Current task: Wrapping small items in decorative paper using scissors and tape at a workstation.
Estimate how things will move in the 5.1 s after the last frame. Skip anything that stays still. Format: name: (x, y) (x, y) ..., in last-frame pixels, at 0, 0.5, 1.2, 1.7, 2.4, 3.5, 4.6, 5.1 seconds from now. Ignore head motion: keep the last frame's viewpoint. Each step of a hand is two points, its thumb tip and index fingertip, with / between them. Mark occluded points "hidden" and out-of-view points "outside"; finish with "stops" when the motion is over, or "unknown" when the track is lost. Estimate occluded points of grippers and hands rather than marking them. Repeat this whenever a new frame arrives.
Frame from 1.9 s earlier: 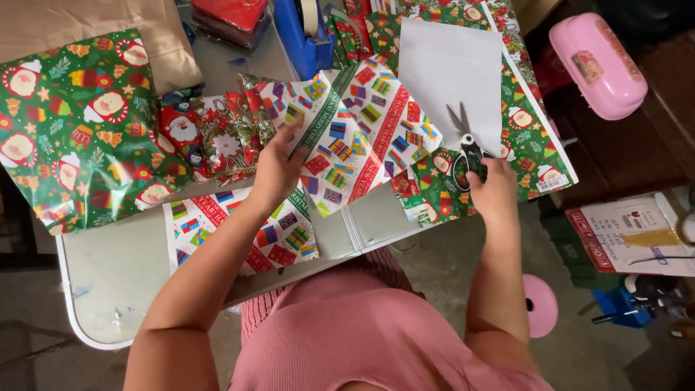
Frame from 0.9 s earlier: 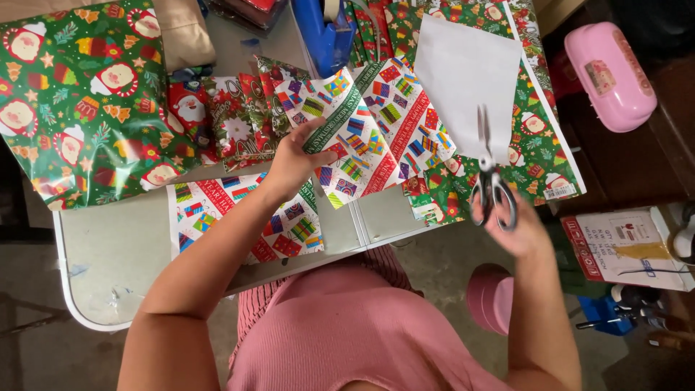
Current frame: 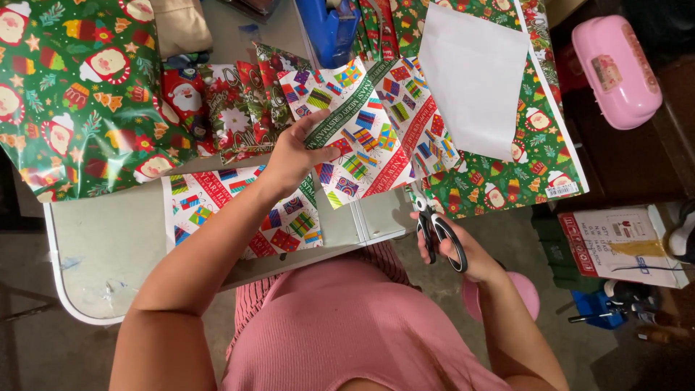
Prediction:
black and white scissors: (428, 217) (431, 215) (430, 215) (430, 214) (422, 205) (422, 205) (423, 196) (426, 192)
gift-print wrapping paper sheet: (365, 129) (365, 130) (365, 129) (366, 129) (368, 136) (369, 138) (364, 143) (367, 148)
left hand: (339, 156)/(325, 111) (337, 157)/(325, 111) (337, 157)/(324, 111) (338, 158)/(327, 111) (338, 160)/(331, 109) (343, 164)/(340, 113) (346, 167)/(343, 117) (350, 173)/(349, 122)
right hand: (443, 241)/(418, 231) (444, 236)/(423, 230) (440, 228)/(422, 232) (434, 223)/(422, 235) (433, 212)/(408, 208) (420, 201)/(411, 222) (415, 193)/(410, 213) (416, 185)/(413, 196)

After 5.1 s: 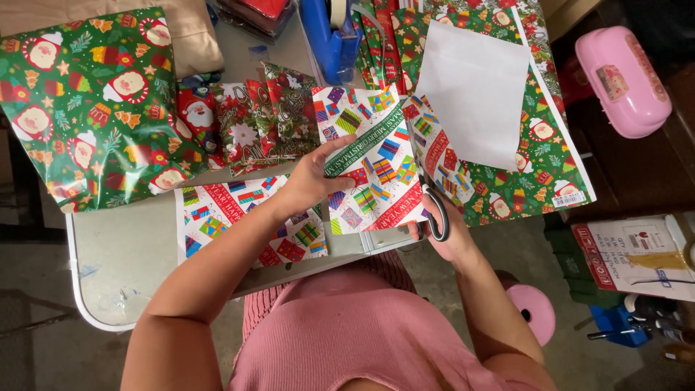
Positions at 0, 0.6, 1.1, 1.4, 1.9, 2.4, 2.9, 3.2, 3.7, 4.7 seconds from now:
black and white scissors: (430, 201) (428, 198) (432, 190) (431, 191) (429, 179) (431, 174) (417, 190) (401, 203) (395, 212) (388, 223)
gift-print wrapping paper sheet: (371, 159) (371, 158) (374, 161) (374, 162) (377, 169) (378, 169) (363, 196) (355, 220) (356, 223) (352, 226)
gift-print paper offcut with white back: (440, 154) (443, 153) (446, 152) (447, 153) (451, 154) (454, 153) (401, 139) (392, 162) (369, 144) (369, 144)
left hand: (355, 182)/(353, 134) (355, 184)/(354, 136) (359, 188)/(358, 138) (360, 188)/(359, 139) (360, 196)/(364, 148) (362, 196)/(365, 149) (354, 169)/(338, 114) (350, 169)/(349, 142) (342, 160)/(343, 156) (340, 164)/(335, 157)
right hand: (420, 194)/(417, 205) (419, 192)/(417, 207) (423, 182)/(412, 176) (421, 182)/(409, 178) (424, 176)/(415, 168) (427, 170)/(421, 178) (427, 205)/(412, 187) (416, 227)/(396, 200) (396, 235)/(378, 195) (378, 237)/(364, 201)

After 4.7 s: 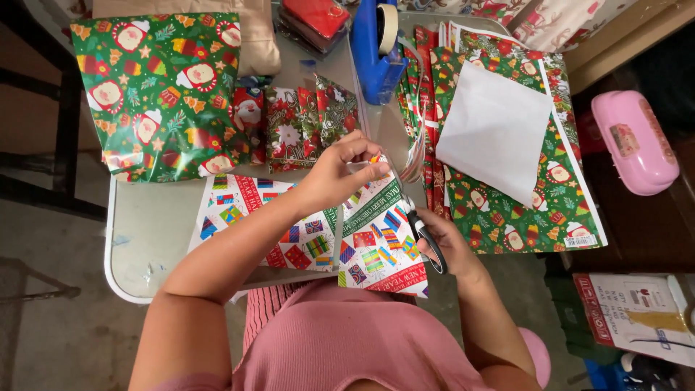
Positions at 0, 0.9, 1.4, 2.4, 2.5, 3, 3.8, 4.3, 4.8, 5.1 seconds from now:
black and white scissors: (420, 230) (438, 196) (498, 146) hidden hidden hidden hidden (507, 183) stops
gift-print wrapping paper sheet: (380, 231) (371, 219) (379, 197) (451, 181) (463, 170) (423, 191) (473, 145) stops
gift-print paper offcut with white back: (414, 152) (426, 162) (435, 160) (484, 121) (490, 123) (478, 152) (454, 198) stops
gift-print wrapping paper piece: (268, 225) (268, 225) (268, 225) (268, 225) (268, 225) (268, 225) (269, 234) (304, 235) (357, 209) (338, 208)
left hand: (387, 167)/(382, 162) (379, 153)/(373, 149) (365, 139)/(366, 137) (437, 111)/(436, 108) (446, 109)/(443, 103) (305, 201)/(308, 169) (238, 224)/(212, 199) (272, 223)/(267, 193) (322, 250)/(323, 252) (330, 262)/(327, 258)
right hand: (411, 242)/(398, 208) (426, 209)/(431, 185) (485, 166)/(501, 149) (496, 142)/(498, 142) (497, 150)/(497, 146) (492, 167)/(514, 146) (483, 162)/(512, 140) (347, 224)/(354, 182) (383, 225)/(383, 225) (379, 251)/(377, 247)

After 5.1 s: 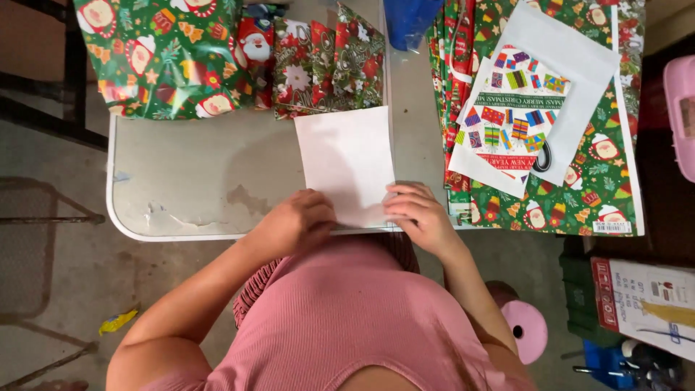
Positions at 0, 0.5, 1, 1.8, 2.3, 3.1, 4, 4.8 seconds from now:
gift-print wrapping paper piece: (347, 167) (352, 160) (348, 155) (348, 156) (348, 159) (346, 159) (349, 157) (355, 201)
left hand: (332, 224)/(329, 218) (324, 198)/(308, 163) (325, 196)/(327, 187) (322, 198)/(326, 190) (318, 201)/(322, 195) (356, 208)/(352, 186) (318, 156)/(302, 133) (317, 239)/(331, 208)
right hand: (386, 217)/(384, 213) (387, 184)/(404, 170) (367, 203)/(368, 191) (371, 203)/(371, 193) (368, 202)/(371, 195) (366, 203)/(372, 184) (395, 199)/(402, 193) (381, 199)/(374, 197)

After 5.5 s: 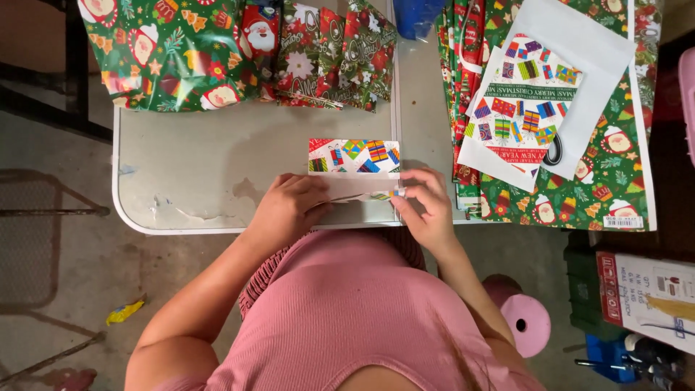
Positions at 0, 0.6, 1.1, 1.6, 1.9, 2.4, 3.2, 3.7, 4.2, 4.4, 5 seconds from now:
left hand: (331, 208)/(328, 200) (330, 188)/(323, 162) (329, 188)/(331, 164) (327, 190)/(327, 165) (327, 191)/(316, 149) (329, 190)/(320, 165) (332, 187)/(327, 174) (333, 191)/(336, 183) (341, 198)/(338, 180) (332, 203)/(324, 175) (363, 192)/(364, 183)
right hand: (393, 197)/(400, 198) (389, 182)/(400, 189) (387, 183)/(409, 180) (385, 183)/(400, 174) (386, 182)/(386, 173) (388, 182)/(384, 173) (393, 184)/(386, 172) (388, 187)/(367, 179) (357, 190)/(353, 174) (365, 201)/(365, 173) (378, 184)/(390, 178)

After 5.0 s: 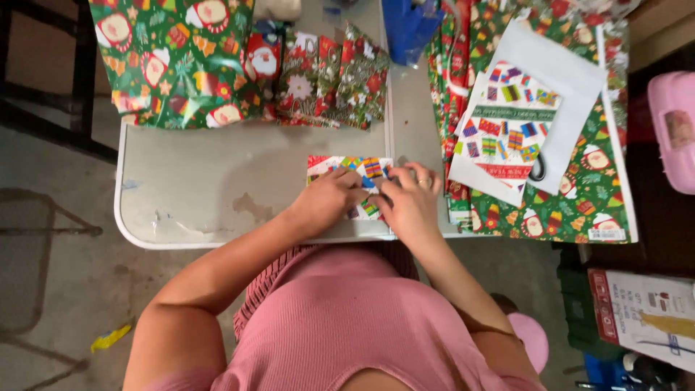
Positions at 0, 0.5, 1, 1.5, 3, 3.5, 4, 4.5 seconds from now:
strip of clear tape: hidden hidden (425, 5) (415, 66) (349, 176) (339, 179) (341, 180) (354, 182)
left hand: (359, 208)/(360, 199) (310, 218)/(317, 190) (314, 214)/(319, 190) (312, 218)/(317, 193) (331, 183)/(331, 176) (332, 184)/(327, 163) stops
right hand: (373, 200)/(385, 194) (393, 211)/(388, 192) outside/(430, 2) (425, 62)/(422, 72) (359, 182)/(369, 188) (350, 181)/(361, 184) (347, 184)/(362, 185) (372, 182)/(392, 176)

